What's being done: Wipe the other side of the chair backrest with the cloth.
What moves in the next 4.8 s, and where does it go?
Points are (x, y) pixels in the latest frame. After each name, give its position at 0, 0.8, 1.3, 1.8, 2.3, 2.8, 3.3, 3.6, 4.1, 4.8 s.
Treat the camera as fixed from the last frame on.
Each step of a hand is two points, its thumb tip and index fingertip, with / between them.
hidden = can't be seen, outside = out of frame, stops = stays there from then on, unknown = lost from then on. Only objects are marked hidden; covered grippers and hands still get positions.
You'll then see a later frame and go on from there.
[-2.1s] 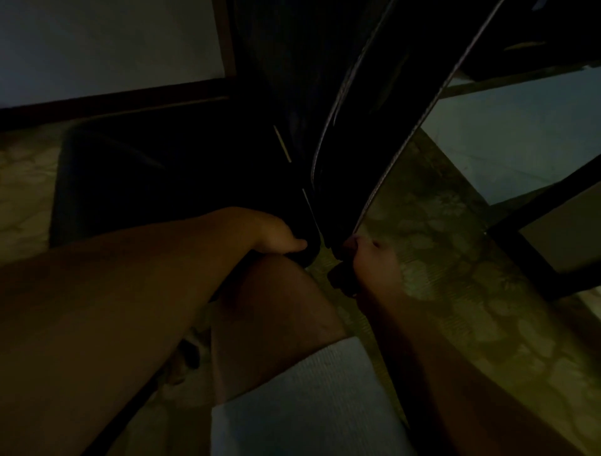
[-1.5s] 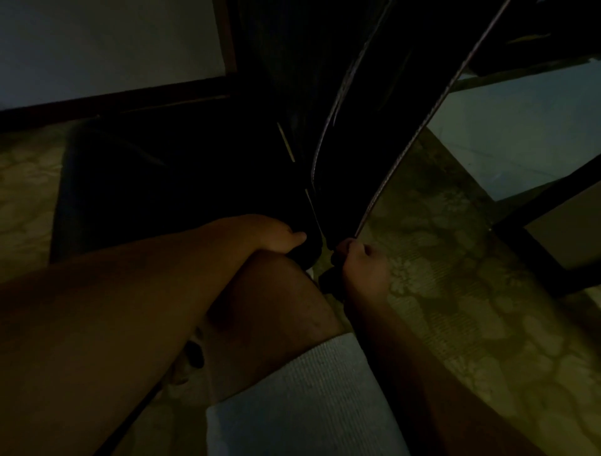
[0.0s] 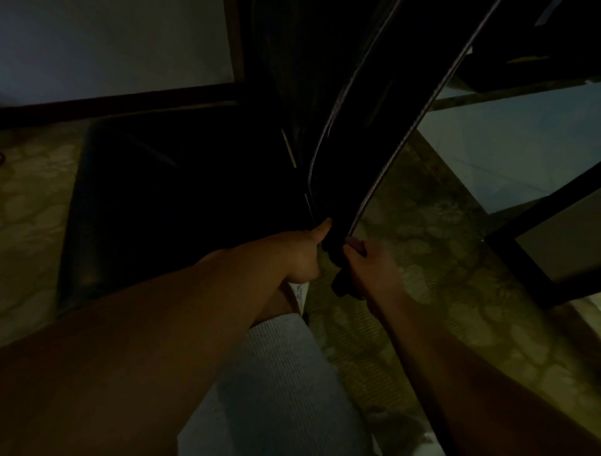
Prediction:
dark purple cloth: (347, 271) (345, 268) (352, 264) (361, 254) (365, 249) (359, 249) (353, 255) (363, 249) (361, 250) (359, 244)
left hand: (319, 270)/(329, 210) (330, 258)/(334, 211) (332, 249)/(336, 205) (335, 246)/(341, 202) (338, 240)/(344, 194) (338, 242)/(347, 189) (342, 248)/(346, 191) (350, 248)/(347, 192) (351, 246)/(346, 190) (356, 245)/(352, 180)
right hand: (344, 245)/(339, 250) (343, 240)/(338, 245) (350, 237)/(346, 241) (363, 226)/(360, 230) (365, 222)/(361, 230) (359, 220)/(353, 231) (351, 222)/(345, 224) (363, 217)/(357, 220) (362, 218)/(355, 223) (358, 214)/(356, 208)

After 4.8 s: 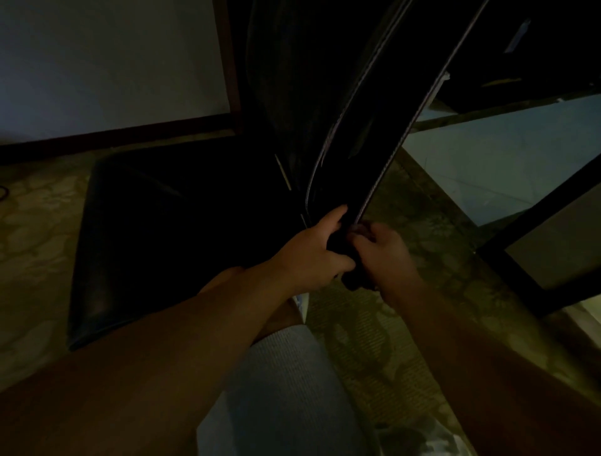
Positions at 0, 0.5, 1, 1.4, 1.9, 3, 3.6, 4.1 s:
dark purple cloth: (355, 261) (373, 256) (357, 269) (356, 266) (353, 263) (353, 257) stops
left hand: (352, 263)/(345, 203) (342, 254)/(345, 202) (336, 268)/(343, 205) (331, 277)/(330, 213) (334, 288)/(330, 221) (328, 271)/(333, 205) (330, 283)/(334, 219) (334, 279)/(333, 217)
right hand: (352, 233)/(350, 229) (360, 236)/(353, 236) (356, 242)/(348, 238) (347, 251)/(355, 257) (345, 253)/(352, 254) (339, 249)/(349, 249) (345, 250)/(354, 247) (339, 252)/(348, 248)

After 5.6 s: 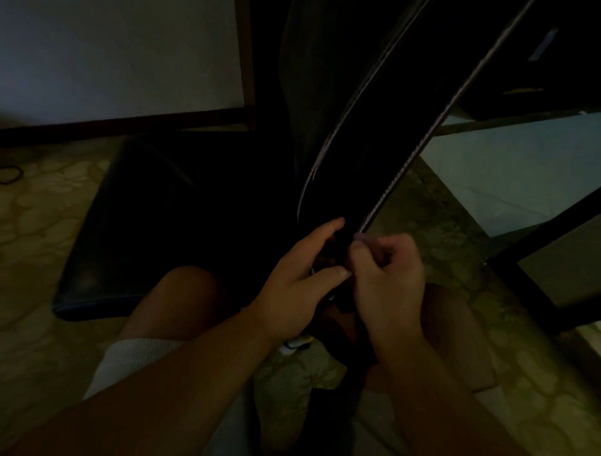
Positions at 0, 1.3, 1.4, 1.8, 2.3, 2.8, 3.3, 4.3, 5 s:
dark purple cloth: (367, 250) (378, 242) (372, 241) (377, 244) (377, 238) (371, 238) (370, 236) (374, 229) (397, 223)
left hand: (347, 270)/(345, 220) (345, 263)/(344, 215) (345, 261)/(344, 210) (358, 251)/(355, 198) (352, 256)/(348, 202) (354, 255)/(349, 203) (358, 253)/(351, 200) (363, 248)/(358, 183) (372, 246)/(370, 173)
right hand: (356, 242)/(364, 243) (366, 231)/(375, 236) (362, 229)/(372, 237) (371, 222)/(380, 226) (364, 228)/(372, 234) (359, 230)/(366, 235) (357, 229)/(365, 236) (361, 221)/(371, 226) (383, 212)/(392, 220)

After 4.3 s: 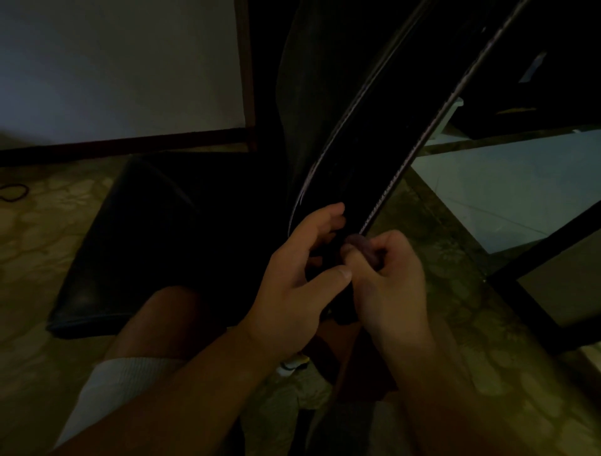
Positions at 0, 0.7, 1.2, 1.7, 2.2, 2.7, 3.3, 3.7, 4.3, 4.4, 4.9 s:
dark purple cloth: (362, 251) (383, 245) (369, 246) (363, 243) (385, 240) (386, 238) (396, 232) (371, 233) (387, 227) (395, 227) (414, 224)
left hand: (347, 271)/(344, 207) (355, 270)/(353, 199) (352, 268)/(351, 195) (353, 264)/(352, 191) (356, 264)/(354, 189) (360, 262)/(361, 186) (362, 264)/(361, 186) (358, 261)/(359, 185) (364, 264)/(366, 179) (366, 262)/(368, 178) (365, 256)/(363, 171)
right hand: (349, 243)/(358, 248) (369, 235)/(378, 242) (351, 238)/(362, 244) (348, 235)/(358, 240) (369, 229)/(379, 234) (369, 227)/(380, 234) (376, 222)/(387, 229) (355, 226)/(368, 232) (368, 216)/(383, 228) (371, 217)/(387, 227) (394, 210)/(406, 219)

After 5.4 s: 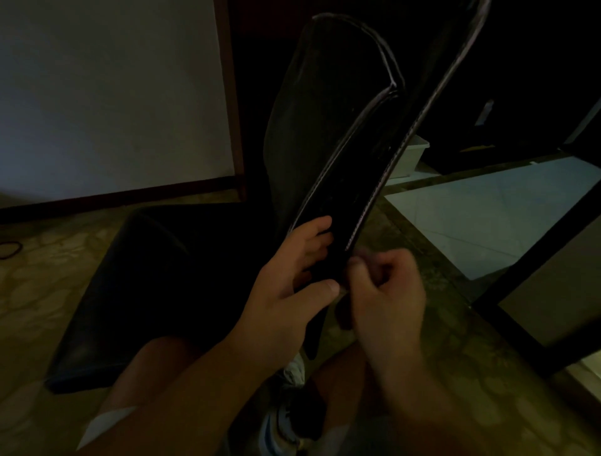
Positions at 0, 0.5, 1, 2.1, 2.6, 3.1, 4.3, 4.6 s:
dark purple cloth: (367, 266) (364, 260) (385, 257) (364, 252) (355, 253) (365, 243) (365, 239) (360, 242)
left hand: (335, 290)/(333, 222) (335, 285)/(334, 216) (343, 284)/(342, 217) (346, 279)/(343, 209) (347, 274)/(344, 206) (350, 271)/(348, 202) (357, 264)/(353, 191) (355, 262)/(355, 190)
right hand: (351, 259)/(361, 262) (345, 252)/(356, 258) (369, 246)/(379, 250) (347, 245)/(359, 250) (340, 245)/(354, 248) (345, 236)/(360, 241) (345, 230)/(359, 234) (340, 236)/(354, 236)

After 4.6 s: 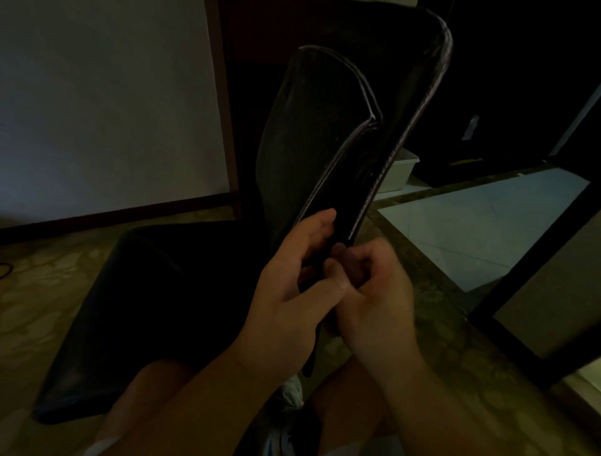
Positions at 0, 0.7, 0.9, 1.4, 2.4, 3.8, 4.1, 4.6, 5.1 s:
dark purple cloth: (348, 263) (375, 250) (361, 253) (354, 254) (380, 240) (396, 229) (397, 226) (393, 221) (369, 225)
left hand: (341, 285)/(341, 215) (352, 281)/(345, 208) (349, 278)/(348, 204) (349, 275)/(346, 203) (351, 275)/(347, 201) (359, 260)/(356, 190) (356, 257)/(355, 186) (364, 248)/(357, 175) (369, 247)/(357, 176)
right hand: (329, 258)/(342, 258) (357, 239)/(370, 242) (342, 247)/(353, 246) (334, 248)/(347, 251) (356, 233)/(372, 241) (372, 215)/(382, 218) (373, 213)/(385, 216) (368, 208)/(382, 209) (345, 218)/(360, 217)

